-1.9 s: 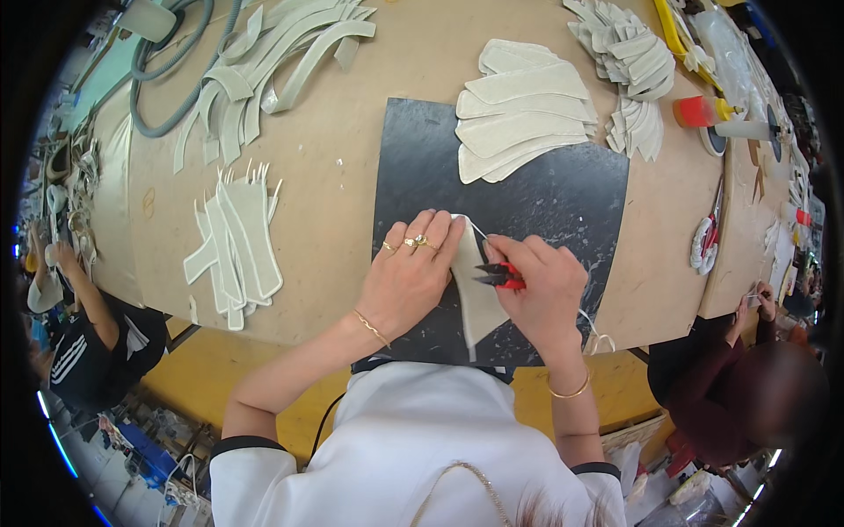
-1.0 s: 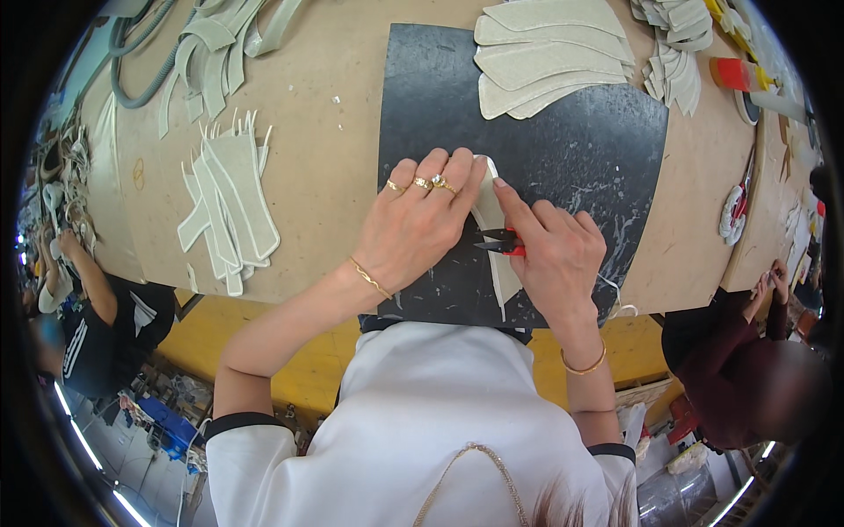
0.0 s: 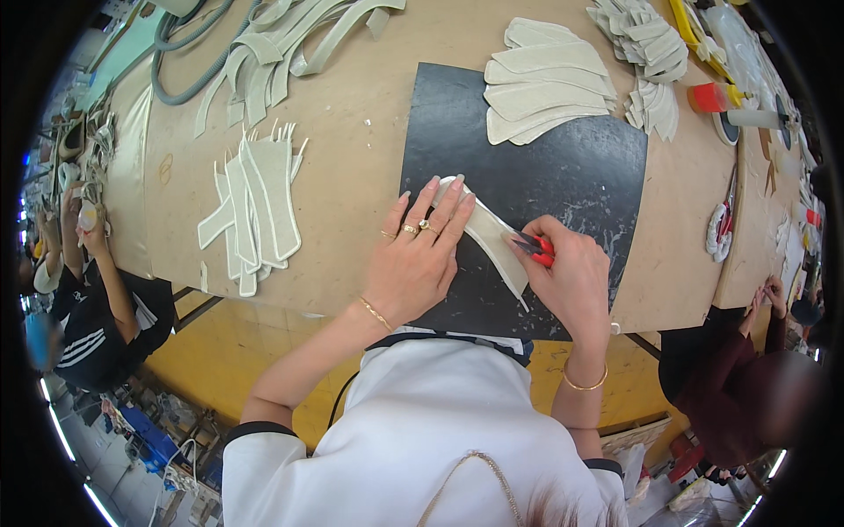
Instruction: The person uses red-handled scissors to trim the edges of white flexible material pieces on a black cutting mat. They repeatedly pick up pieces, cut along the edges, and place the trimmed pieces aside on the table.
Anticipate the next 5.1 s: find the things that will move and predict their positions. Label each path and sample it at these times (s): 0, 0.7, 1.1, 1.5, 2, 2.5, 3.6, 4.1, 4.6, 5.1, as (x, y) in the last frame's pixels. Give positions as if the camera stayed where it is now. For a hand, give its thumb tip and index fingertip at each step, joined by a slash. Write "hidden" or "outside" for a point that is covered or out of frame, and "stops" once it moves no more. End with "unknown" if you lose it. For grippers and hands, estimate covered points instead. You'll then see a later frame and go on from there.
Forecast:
small red-handled thread snips: (535, 248) (506, 204) (511, 210) (557, 269) (556, 268) (555, 264) (559, 265) (554, 260) (554, 261) (574, 269)
long thin white tape: (498, 223) (473, 196) (473, 199) (501, 235) (504, 236) (511, 237) (520, 240) (524, 241) (529, 244) (546, 254)
left hand: (442, 249)/(469, 198) (446, 261)/(478, 217) (452, 257)/(460, 229) (439, 246)/(464, 200) (433, 252)/(464, 194) (436, 252)/(492, 221) (447, 267)/(496, 228) (457, 266)/(502, 235) (478, 287)/(521, 241) (486, 278)/(532, 252)
right hand: (516, 241)/(531, 242) (481, 194)/(513, 221) (483, 201)/(502, 222) (525, 259)/(530, 275) (528, 257)/(533, 273) (529, 253)/(535, 270) (540, 264)/(549, 261) (540, 261)/(548, 260) (543, 261)/(552, 262) (555, 262)/(572, 275)

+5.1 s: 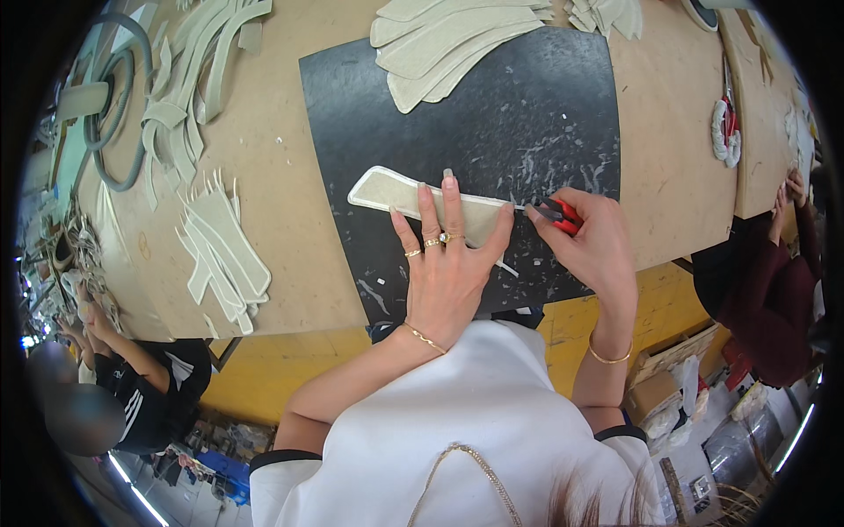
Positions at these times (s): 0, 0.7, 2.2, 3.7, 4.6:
small red-handled thread snips: (559, 216) (755, 115) (554, 204) (587, 116) (763, 258)
cream flared fabric piece: (435, 206) (395, 185) (390, 222) (221, 230) (221, 230)
long thin white tape: (521, 208) (610, 122) (642, 79) (672, 71) (655, 224)
left hand: (465, 249)/(505, 209) (446, 206)/(453, 152) (369, 230)/(341, 209) (565, 137)/(555, 128) (332, 196)/(326, 199)
right hand: (535, 214)/(559, 223) (728, 120)/(742, 105) (524, 196)/(539, 167) (573, 117)/(593, 123) (770, 241)/(761, 244)

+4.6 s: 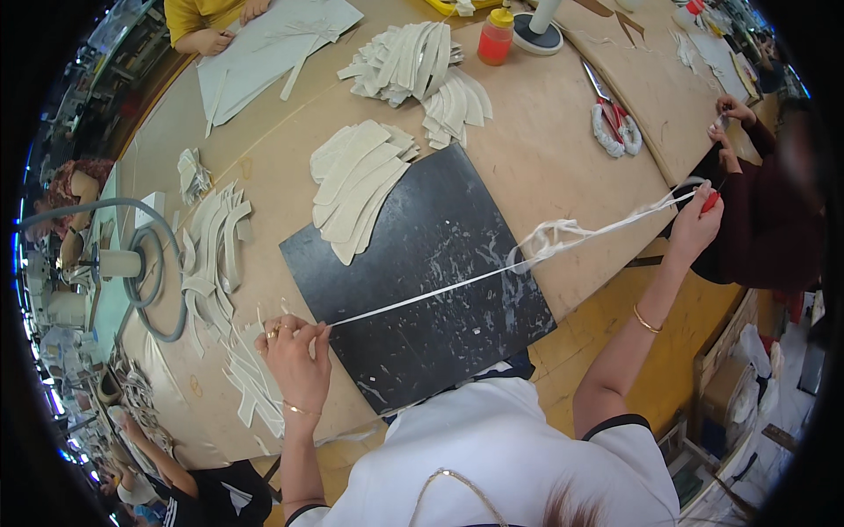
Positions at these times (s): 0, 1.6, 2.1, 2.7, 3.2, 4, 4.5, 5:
small red-handled thread snips: (709, 200) (717, 290) (510, 235) (604, 214) (730, 339) (588, 328) (533, 326) (556, 318)
long thin white tape: (527, 261) (418, 345) (378, 310) (393, 323) (446, 359) (388, 348) (365, 379) (385, 386)
left hand: (325, 328)/(322, 331) (210, 334)/(209, 338) (219, 342)/(217, 345) (204, 351)/(203, 352) (164, 320)/(163, 320) (91, 305)/(85, 305) (81, 336)/(74, 337) (71, 355)/(65, 357)
right hand: (703, 181)/(703, 190) (707, 274)/(709, 275) (489, 249)/(499, 223) (582, 208)/(584, 206) (727, 325)/(728, 335) (580, 336)/(586, 316) (525, 332)/(522, 320) (556, 320)/(553, 311)

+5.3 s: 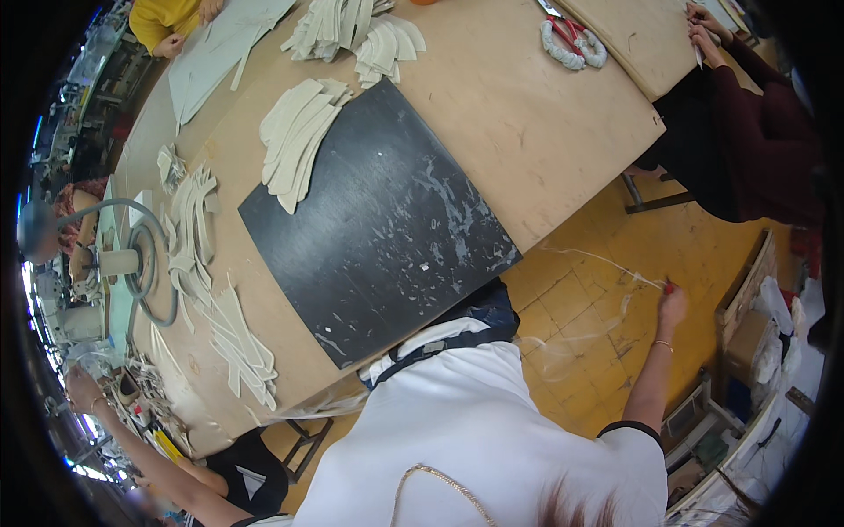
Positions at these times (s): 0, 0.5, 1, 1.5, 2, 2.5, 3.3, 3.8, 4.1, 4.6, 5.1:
small red-handled thread snips: (669, 287) (672, 299) (333, 282) (678, 262) (426, 245) (437, 227) (366, 251) (531, 187) (602, 183) (423, 204) (375, 141)
cream flared fabric piece: (291, 121) (291, 121) (291, 121) (291, 121) (291, 121) (291, 121) (291, 121) (307, 122) (316, 106) (309, 101) (308, 241)
long thin white tape: (567, 343) (411, 343) (197, 327) (405, 253) (380, 254) (367, 258) (344, 269) (465, 196) (526, 195) (386, 227) (386, 187)
left hand: (75, 362)/(72, 366) (68, 366)/(60, 366) (91, 366)/(71, 359) (242, 264)/(231, 255) (367, 261)/(361, 250) (336, 284)/(334, 280) (334, 277)/(334, 273) (310, 109)/(300, 101) (326, 115)/(310, 99) (302, 111)/(307, 105) (295, 226)/(260, 214)
right hand: (666, 286)/(669, 286) (672, 304)/(674, 298) (306, 359)/(242, 257) (639, 264)/(635, 250) (411, 257)/(406, 229) (418, 251)/(407, 241) (364, 264)/(358, 255) (492, 211)/(492, 200) (556, 196)/(557, 198) (402, 217)/(394, 202) (358, 162)/(364, 158)

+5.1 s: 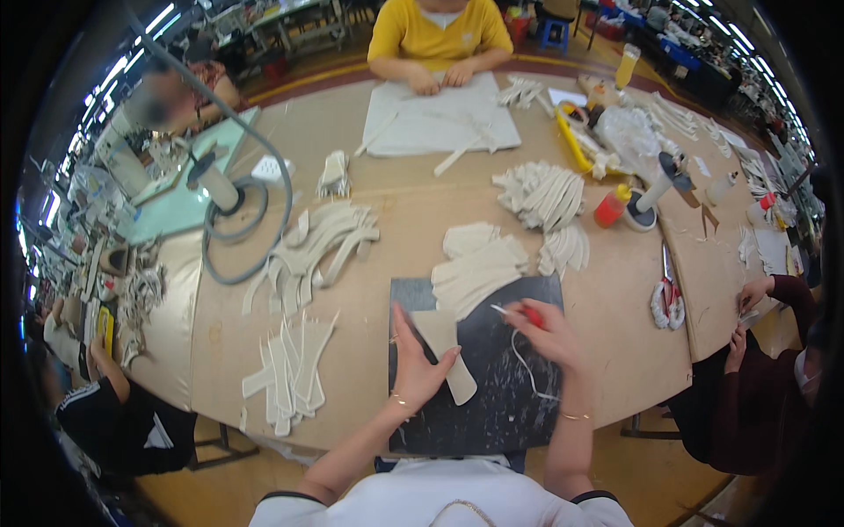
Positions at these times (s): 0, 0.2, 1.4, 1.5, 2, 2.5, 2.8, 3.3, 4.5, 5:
small red-handled thread snips: (530, 315) (679, 454) (482, 408) (483, 402) (479, 397) (474, 393) (471, 393) (530, 407) (516, 403) (515, 402)
cream flared fabric piece: (444, 350) (453, 363) (458, 403) (459, 404) (459, 407) (457, 406) (460, 410) (470, 409) stops
long thin white tape: (517, 349) (637, 424) (448, 402) (452, 391) (448, 388) (445, 386) (438, 385) (476, 401) (479, 399) (471, 398)
left hand: (441, 332)/(418, 301) (458, 394)/(462, 356) (432, 397)/(428, 394) (436, 388)/(431, 385) (430, 386)/(427, 380) (429, 388)/(426, 373) (443, 423)/(451, 394) (438, 424)/(447, 390) (446, 430)/(461, 394) (452, 430)/(475, 400)
right hand: (512, 321)/(513, 319) (644, 451)/(640, 453) (464, 410)/(476, 413) (466, 400)/(481, 407) (471, 399)/(483, 402) (467, 396)/(483, 401) (469, 400)/(478, 398) (511, 412)/(529, 415) (496, 404)/(516, 408) (499, 403)/(519, 408)

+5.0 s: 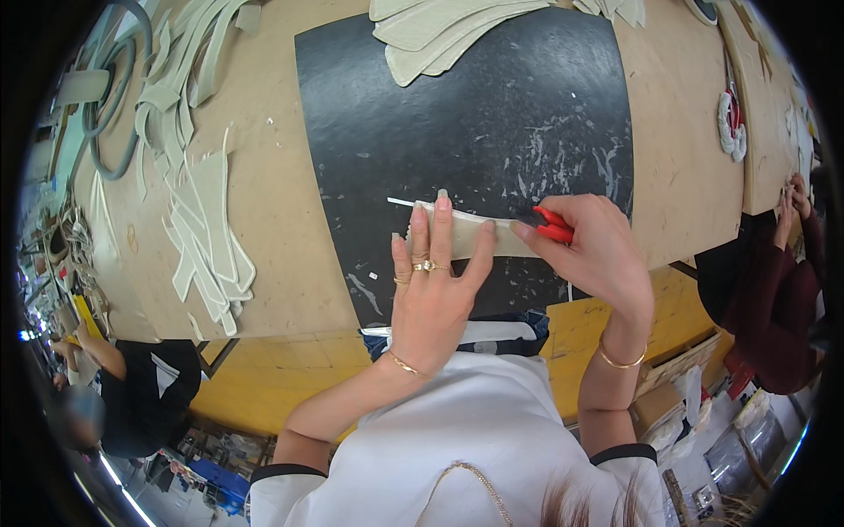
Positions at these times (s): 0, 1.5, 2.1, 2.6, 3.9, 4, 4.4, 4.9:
small red-handled thread snips: (549, 225) (597, 222) (602, 277) (564, 302) (584, 294) (586, 299) (542, 229) (487, 213)
cream flared fabric piece: (476, 237) (476, 231) (484, 237) (481, 238) (465, 224) (453, 245) (474, 270) (496, 265)
long thin white tape: (475, 217) (546, 218) (565, 227) (557, 232) (565, 245) (555, 240) (496, 193) (452, 195)
left hand: (450, 270)/(482, 222) (509, 269)/(539, 222) (499, 258)/(549, 218) (504, 255)/(548, 218) (490, 254)/(543, 218) (472, 248)/(515, 207) (446, 235)/(460, 195) (456, 243)/(441, 208)
right hand: (523, 228)/(554, 235) (573, 223)/(604, 239) (583, 256)/(589, 241) (568, 281)/(567, 248) (587, 291)/(583, 254) (589, 293)/(587, 258) (520, 230)/(538, 220) (476, 217)/(489, 192)

